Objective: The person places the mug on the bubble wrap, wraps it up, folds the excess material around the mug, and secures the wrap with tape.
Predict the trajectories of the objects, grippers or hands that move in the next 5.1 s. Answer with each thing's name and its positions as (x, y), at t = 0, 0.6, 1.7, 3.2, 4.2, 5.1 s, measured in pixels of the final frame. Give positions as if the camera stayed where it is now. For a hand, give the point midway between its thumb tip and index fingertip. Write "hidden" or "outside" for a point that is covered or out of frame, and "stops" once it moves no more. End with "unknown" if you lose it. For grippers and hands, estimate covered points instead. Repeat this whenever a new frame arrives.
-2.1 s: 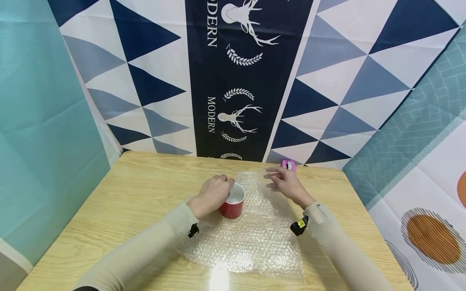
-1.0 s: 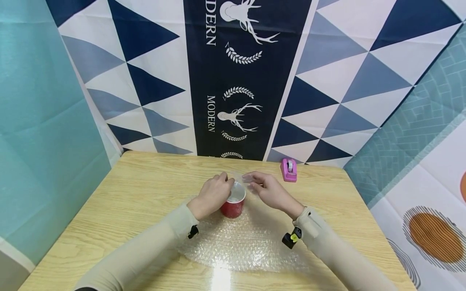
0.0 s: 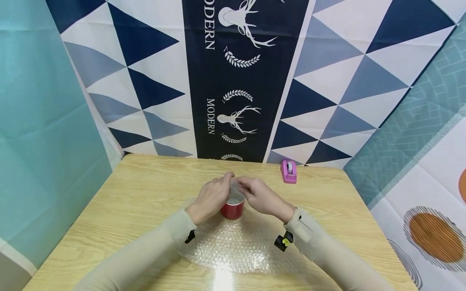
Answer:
left hand: (237, 182) (233, 190) (230, 199) (235, 197) (234, 198) (233, 202)
right hand: (242, 187) (240, 200) (248, 202) (248, 205) stops

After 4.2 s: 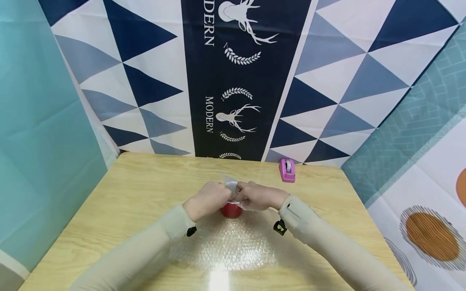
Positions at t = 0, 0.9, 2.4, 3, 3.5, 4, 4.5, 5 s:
clear bubble wrap sheet: (233, 233) (232, 232) (230, 231) (231, 232) (236, 231) (244, 228) (245, 223) (245, 219)
left hand: (233, 199) (232, 202) (193, 213) (186, 258) (207, 244) (233, 210) (241, 187) (243, 186)

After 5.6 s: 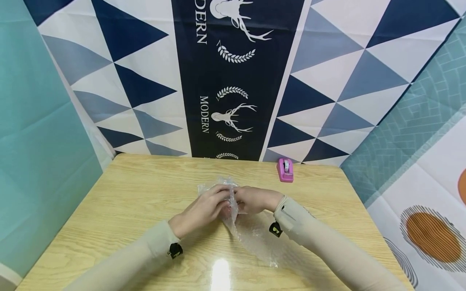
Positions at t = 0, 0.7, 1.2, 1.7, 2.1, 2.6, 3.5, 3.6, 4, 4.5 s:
clear bubble wrap sheet: (240, 221) (240, 220) (242, 219) (241, 218) (241, 219) (244, 219) (249, 221) stops
left hand: (239, 198) (238, 205) (238, 207) (238, 204) (238, 203) (237, 201) (232, 203) stops
right hand: (240, 210) (239, 211) (242, 200) (245, 201) (243, 200) (248, 205) (280, 225) (284, 233) (293, 239) (288, 227)

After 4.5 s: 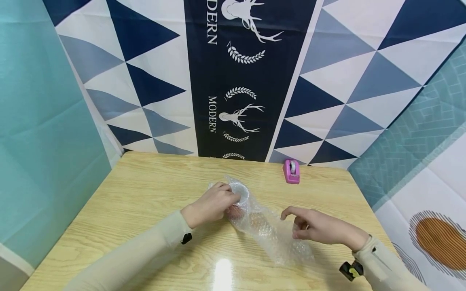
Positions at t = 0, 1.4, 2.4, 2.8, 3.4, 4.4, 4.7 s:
clear bubble wrap sheet: (256, 221) (243, 206) (237, 204) (237, 205) (234, 204) stops
right hand: (294, 228) (269, 186) (251, 187) (250, 201) (248, 203) (247, 208) (248, 209)

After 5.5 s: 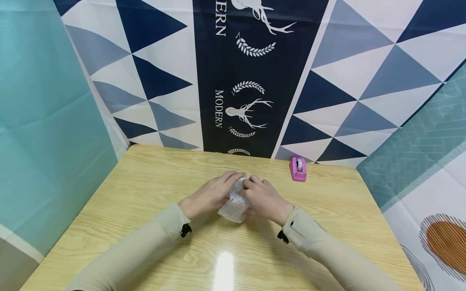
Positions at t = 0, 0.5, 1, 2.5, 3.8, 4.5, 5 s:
left hand: (244, 185) (243, 184) (247, 190) (242, 200) (248, 196) (244, 199) (247, 193)

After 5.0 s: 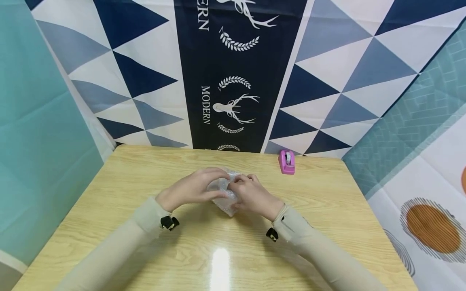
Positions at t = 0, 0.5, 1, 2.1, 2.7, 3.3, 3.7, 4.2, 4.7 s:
clear bubble wrap sheet: (226, 195) (230, 195) (232, 195) (235, 193) stops
right hand: (237, 200) (239, 200) (242, 192) (292, 165) stops

